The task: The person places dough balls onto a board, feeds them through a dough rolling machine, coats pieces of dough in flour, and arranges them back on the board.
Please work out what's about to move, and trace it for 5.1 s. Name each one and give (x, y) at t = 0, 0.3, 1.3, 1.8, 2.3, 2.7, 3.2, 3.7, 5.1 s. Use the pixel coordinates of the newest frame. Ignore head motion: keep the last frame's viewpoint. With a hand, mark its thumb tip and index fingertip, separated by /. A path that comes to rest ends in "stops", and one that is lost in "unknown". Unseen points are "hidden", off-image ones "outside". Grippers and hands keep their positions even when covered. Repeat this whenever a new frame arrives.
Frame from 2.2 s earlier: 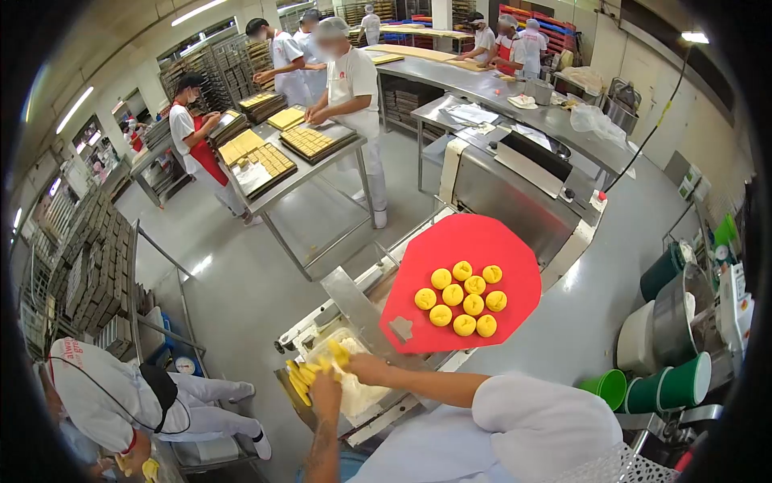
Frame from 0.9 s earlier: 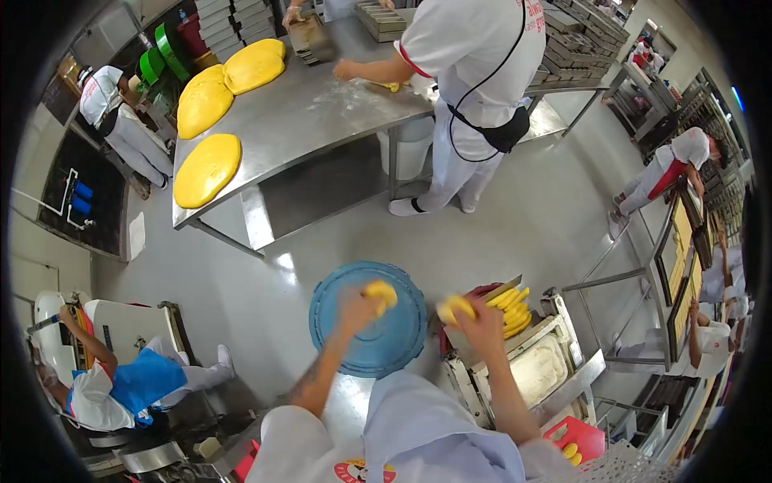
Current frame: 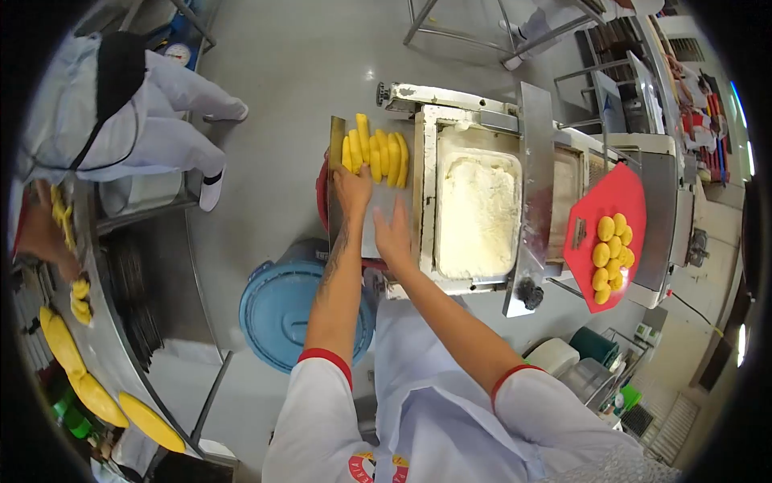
bunch of yellow dough rolls: (356, 145) (357, 143) (397, 175) (465, 196) (469, 193) (422, 211) (109, 371) (58, 312) hidden
bunch of yellow dough rolls: (390, 157) (389, 151) (560, 200) (531, 201) (528, 188) (511, 232) (94, 388) hidden hidden
yellow dough ball: (602, 295) (602, 295) (602, 295) (602, 295) (602, 295) hidden hidden hidden (713, 246)
yellow dough ball: (627, 260) (627, 260) (627, 260) (627, 260) (627, 260) hidden hidden hidden (692, 260)
left hand: (365, 163)/(341, 157) (369, 155)/(349, 156) (457, 220)/(445, 186) (503, 233)/(509, 211) (498, 233)/(500, 228) (430, 281)/(409, 254) (109, 445)/(109, 424) (319, 370)/(312, 357) (675, 243)/(676, 232)
right hand: (376, 213)/(399, 196) (380, 164)/(409, 162) (548, 234)/(565, 207) (544, 226)/(540, 209) (533, 228)/(531, 215) (512, 252)/(509, 231) (98, 414)/(88, 360) (533, 356)/(520, 338) (715, 251)/(718, 247)

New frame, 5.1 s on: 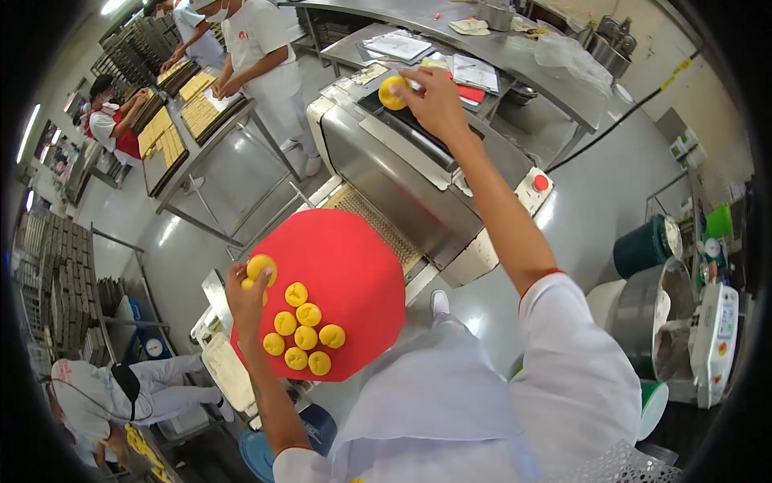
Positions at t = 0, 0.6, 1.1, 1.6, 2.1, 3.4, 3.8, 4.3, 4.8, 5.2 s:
yellow dough ball: (393, 93) (438, 144) hidden hidden hidden hidden hidden hidden hidden hidden
yellow dough ball: (296, 293) (296, 293) (303, 275) (448, 50) (418, 108) hidden hidden hidden hidden hidden
yellow dough ball: (308, 314) (308, 314) (308, 314) (314, 299) (449, 82) hidden hidden hidden hidden hidden
yellow dough ball: (332, 336) (332, 336) (332, 336) (332, 336) (336, 233) hidden hidden hidden hidden hidden
yellow dough ball: (285, 322) (285, 322) (285, 322) (285, 322) (285, 322) (285, 322) (279, 314) (338, 268) (434, 80) (449, 134)
yellow dough ball: (318, 362) (318, 362) (318, 362) (318, 362) (318, 362) (318, 362) (323, 372) (323, 290) (406, 121) hidden
yellow dough ball: (305, 338) (305, 338) (305, 338) (305, 338) (305, 338) (305, 338) (305, 338) (306, 353) (315, 354) (310, 290)
yellow dough ball: (296, 357) (296, 357) (296, 357) (296, 357) (296, 357) (296, 357) (296, 357) (296, 362) (304, 365) (307, 311)
left hand: (268, 270)/(252, 265) (287, 303)/(270, 294) (289, 298)/(274, 278) (317, 300)/(305, 286) (343, 187)/(350, 178) (288, 375)/(289, 380) (319, 372)/(303, 373) (307, 354)/(290, 356) (314, 358)/(302, 350) (312, 297)/(297, 286)
right hand: (401, 89)/(408, 72) (444, 114)/(444, 97) (294, 290)/(284, 270) (437, 59)/(443, 44) (443, 100)/(443, 76) (294, 300)/(295, 277) (273, 331)/(272, 313) (334, 285)/(331, 263) (418, 82)/(424, 75) (432, 147)/(428, 121)

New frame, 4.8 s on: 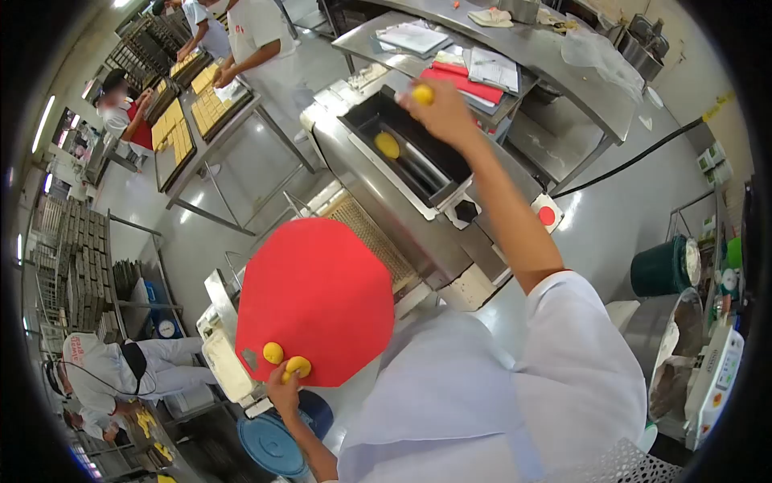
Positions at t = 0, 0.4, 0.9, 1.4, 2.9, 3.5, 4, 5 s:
red plastic board: (315, 301) (315, 301) (315, 301) (315, 301) (315, 301) (312, 303) (305, 312) outside
yellow dough ball: (422, 94) (421, 176) hidden hidden hidden hidden hidden hidden
yellow dough ball: (298, 366) (285, 318) (373, 114) hidden hidden hidden hidden hidden
yellow dough ball: (287, 376) (280, 339) (329, 299) (393, 152) hidden hidden hidden hidden
yellow dough ball: hidden (292, 357) (333, 332) (356, 283) hidden hidden hidden hidden
yellow dough ball: (273, 353) (273, 353) (273, 353) (273, 353) (386, 126) (404, 172) hidden hidden
left hand: (295, 371)/(286, 363) (282, 329)/(270, 317) (323, 304)/(320, 275) (336, 240)/(338, 224) (286, 332)/(276, 313) (308, 388)/(313, 378) (312, 375)/(308, 368) outside
right hand: (400, 99)/(412, 88) (398, 194)/(398, 158) (382, 126)/(386, 98) (394, 135)/(392, 127) (368, 151)/(388, 105) (463, 224)/(457, 218) (420, 320)/(413, 316) outside

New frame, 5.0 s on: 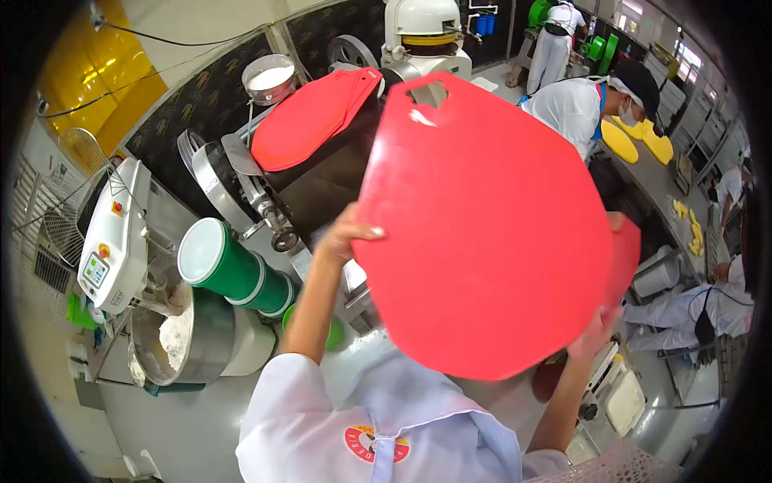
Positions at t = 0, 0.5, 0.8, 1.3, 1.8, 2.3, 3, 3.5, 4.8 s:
red plastic board: (482, 229) (320, 119) (319, 117) (319, 95) (327, 76) (398, 83) hidden hidden hidden
red board with dough balls: hidden (590, 275) (590, 275) (590, 275) (590, 275) (590, 275) (598, 277) (589, 282) (565, 290)
left hand: (383, 233)/(396, 205) (291, 185)/(311, 180) (292, 157)/(295, 155) (362, 80)/(377, 81) (293, 136)/(312, 135) (474, 168)/(475, 176) (565, 233)/(554, 234) (563, 231)/(553, 237) (557, 230)/(550, 236)
right hand: (603, 317)/(589, 294) (388, 145)/(387, 138) (364, 161)/(368, 150) (366, 171)/(372, 165) (322, 139)/(322, 152) (542, 307)/(538, 306) (624, 307)/(624, 305) (616, 309)/(616, 309) (627, 304)/(624, 303)

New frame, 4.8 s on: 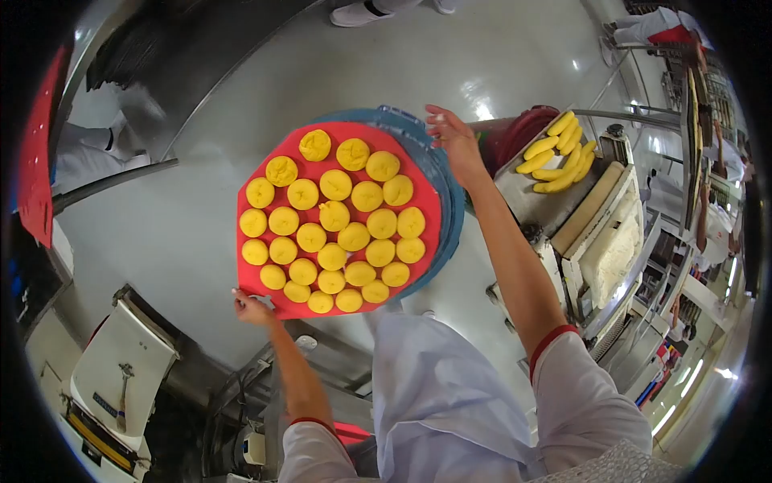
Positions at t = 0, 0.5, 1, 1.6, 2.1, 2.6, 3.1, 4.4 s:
red board with dough balls: (337, 219) (329, 236) (348, 260) (632, 420) (609, 370) (617, 365) stops
bunch of yellow dough rolls: (537, 155) (537, 155) (537, 155) (537, 155) (537, 155) (537, 155) (542, 150) (653, 241)
bunch of yellow dough rolls: (561, 176) (561, 176) (561, 176) (561, 176) (561, 176) (561, 176) (560, 177) (665, 306)
left hand: (233, 290)/(246, 292) (236, 295)/(247, 297) (210, 314)/(217, 315) (649, 468)/(670, 442) (632, 322)/(634, 309) (630, 255)/(627, 243) (550, 166)/(543, 146) (659, 275)/(669, 239)
right hand: (434, 122)/(422, 120) (435, 213)/(434, 209) (455, 244)/(450, 237) (630, 422)/(632, 410) (608, 394)/(607, 387) (644, 406)/(649, 399) (577, 175)/(561, 184) (685, 335)/(682, 321)

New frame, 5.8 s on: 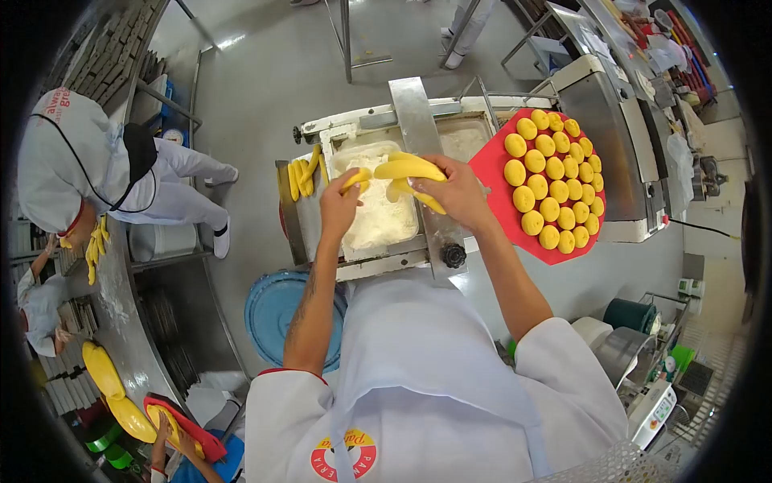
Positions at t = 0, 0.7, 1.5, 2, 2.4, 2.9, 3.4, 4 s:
bunch of yellow dough rolls: (356, 181) (348, 184) (341, 174) (350, 180) (348, 198) (184, 315) (122, 317) (122, 317)
bunch of yellow dough rolls: (410, 176) (377, 179) (383, 177) (380, 176) (399, 181) (197, 259) (114, 296) (114, 296)
left hand: (360, 187)/(361, 171) (378, 192)/(371, 182) (347, 194)/(339, 177) (356, 210)/(352, 202) (327, 233)/(316, 220) (159, 361)/(155, 362) (269, 259)/(264, 253) (302, 190)/(291, 185)
right hand: (413, 182)/(413, 165) (419, 192)/(424, 167) (397, 198)/(388, 181) (392, 206)/(388, 194) (389, 211)/(387, 193) (158, 340)/(139, 318) (298, 263)/(299, 252) (308, 175)/(329, 169)

